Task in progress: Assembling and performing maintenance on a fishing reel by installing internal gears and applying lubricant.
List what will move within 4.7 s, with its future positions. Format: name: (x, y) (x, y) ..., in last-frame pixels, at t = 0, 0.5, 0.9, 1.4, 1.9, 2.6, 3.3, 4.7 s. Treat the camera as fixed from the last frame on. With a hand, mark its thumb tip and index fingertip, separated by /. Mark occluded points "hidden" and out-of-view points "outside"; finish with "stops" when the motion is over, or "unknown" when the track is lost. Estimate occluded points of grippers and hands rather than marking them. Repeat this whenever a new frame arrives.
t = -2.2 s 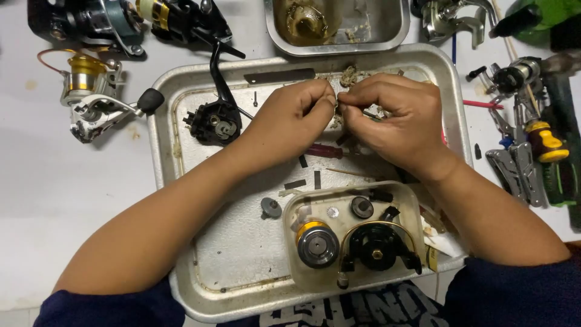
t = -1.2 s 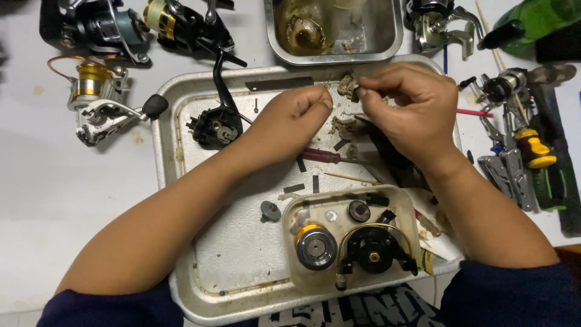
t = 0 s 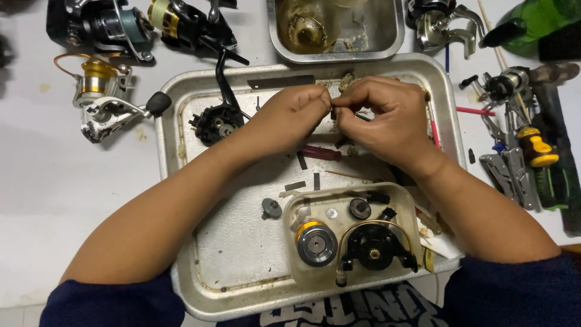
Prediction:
small metal reel part: (329, 104) (329, 99) (333, 86) (338, 69) (343, 51) (337, 75) (345, 76) (343, 82)
small dark sandpaper strip: (334, 114) (334, 111) (349, 94) (358, 85) (352, 46) (341, 78) hidden hidden
left hand: (323, 100)/(326, 119) (322, 97)/(325, 114) (322, 98)/(325, 116) (326, 83)/(331, 101) (335, 59)/(335, 75) (329, 76)/(330, 89) (335, 80)/(342, 95) (333, 81)/(335, 99)
right hand: (335, 106)/(340, 106) (336, 104)/(340, 103) (354, 91)/(355, 86) (362, 80)/(360, 72) (357, 52)/(354, 44) (340, 74)/(342, 69) (349, 81)/(350, 72) (346, 79)/(347, 80)

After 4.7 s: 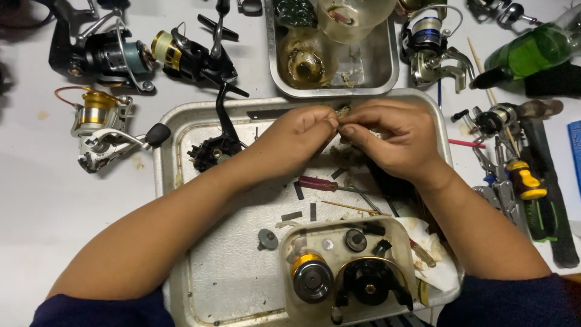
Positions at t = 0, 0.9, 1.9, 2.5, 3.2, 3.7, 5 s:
small metal reel part: (338, 125) (338, 126) hidden (338, 113) (336, 113) hidden hidden
right hand: (341, 124)/(342, 125) (341, 126)/(344, 124) (357, 109)/(347, 108) (347, 108)/(347, 102) (347, 112)/(345, 111) (337, 117)/(337, 105) (343, 118)/(340, 117)

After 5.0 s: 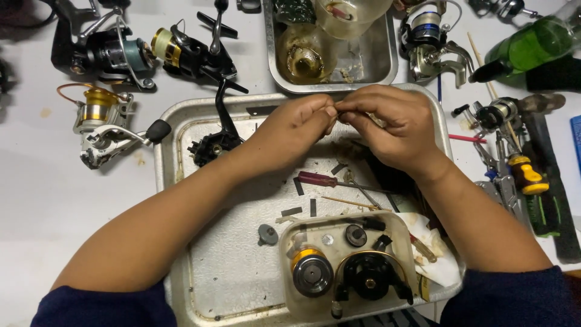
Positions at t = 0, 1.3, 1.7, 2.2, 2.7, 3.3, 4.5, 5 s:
left hand: (324, 115)/(339, 129) (325, 123)/(321, 140) (328, 126)/(327, 140) (326, 116)/(329, 131) (327, 119)/(329, 135) (328, 118)/(330, 133) (328, 127)/(326, 142) (329, 123)/(329, 139)

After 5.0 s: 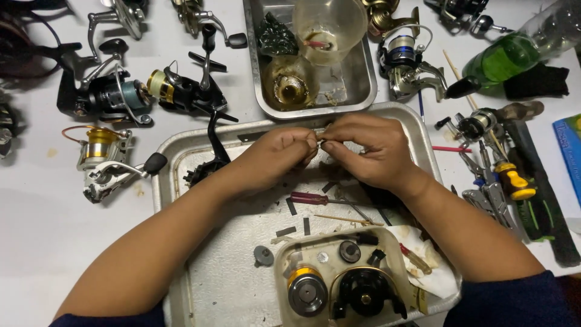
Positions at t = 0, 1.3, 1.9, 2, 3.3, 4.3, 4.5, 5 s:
small metal reel part: (320, 143) (317, 140) (318, 141) (319, 143) (315, 131) (318, 133) (318, 126) (319, 125)
left hand: (313, 147)/(313, 162) (311, 144)/(313, 157) (311, 146)/(313, 159) (312, 148)/(312, 161) (309, 132)/(313, 145) (314, 136)/(318, 143) (312, 133)/(315, 127) (310, 132)/(313, 121)
right hand: (323, 140)/(321, 142) (322, 136)/(321, 138) (322, 138)/(320, 139) (323, 139)/(321, 142) (331, 129)/(332, 120) (335, 125)/(334, 112) (326, 128)/(322, 118) (323, 131)/(322, 122)

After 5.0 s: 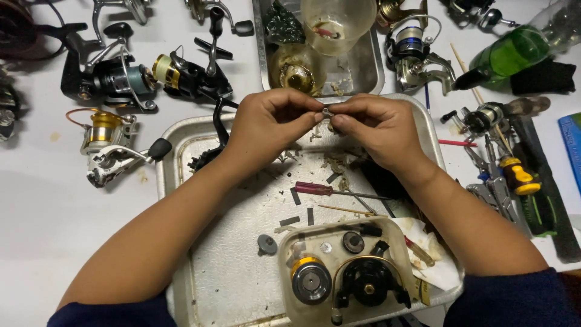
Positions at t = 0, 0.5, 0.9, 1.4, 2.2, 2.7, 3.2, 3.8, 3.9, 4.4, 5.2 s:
small metal reel part: (327, 113) (326, 121) (325, 111) (318, 109) (318, 107) (315, 112) hidden hidden hidden hidden hidden
small dark sandpaper strip: (331, 113) (331, 114) (332, 114) hidden hidden (321, 175) stops
crumpled dirty tissue scrap: (335, 162) (335, 162) (335, 162) (335, 162) (324, 141) (316, 125) (330, 122) (327, 127) stops
left hand: (317, 119)/(321, 108) (321, 125)/(325, 115) (320, 114)/(316, 112) (313, 117)/(317, 98) (311, 112)/(317, 83) (317, 122)/(324, 88) (326, 129)/(334, 94) (329, 132)/(320, 136) (326, 132)/(323, 136) (323, 135)/(316, 130) (326, 127)/(331, 110)
right hand: (331, 119)/(329, 110) (328, 121)/(329, 117) (340, 117)/(336, 109) (359, 135)/(337, 120) (334, 162)/(341, 158) (321, 120)/(324, 109) (336, 115)/(336, 110) (332, 124)/(325, 121) (333, 126)/(329, 123) (333, 128)/(333, 122) (335, 121)/(331, 112)

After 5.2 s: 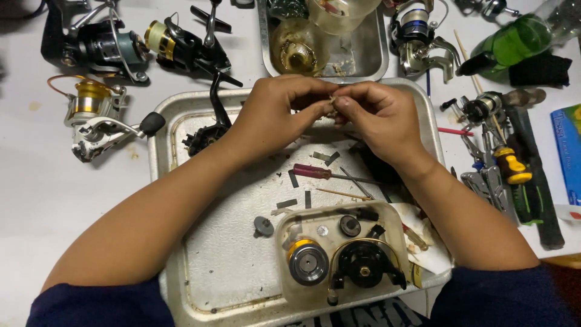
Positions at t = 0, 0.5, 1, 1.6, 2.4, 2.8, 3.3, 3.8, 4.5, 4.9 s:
left hand: (331, 104)/(338, 86) (324, 99)/(335, 89) (328, 104)/(336, 99) (330, 108)/(331, 105) (326, 105)/(329, 102) (330, 105)/(334, 101) (331, 107)/(345, 95) (327, 105)/(334, 97) (323, 114)/(336, 107) (328, 111)/(338, 105)
right hand: (339, 99)/(336, 90) (337, 103)/(336, 94) (340, 97)/(338, 93) (338, 102)/(338, 102) (334, 104)/(337, 91) (341, 99)/(346, 94) (341, 97)/(343, 90) (339, 105)/(338, 101) (337, 111)/(330, 110) (338, 111)/(331, 114)

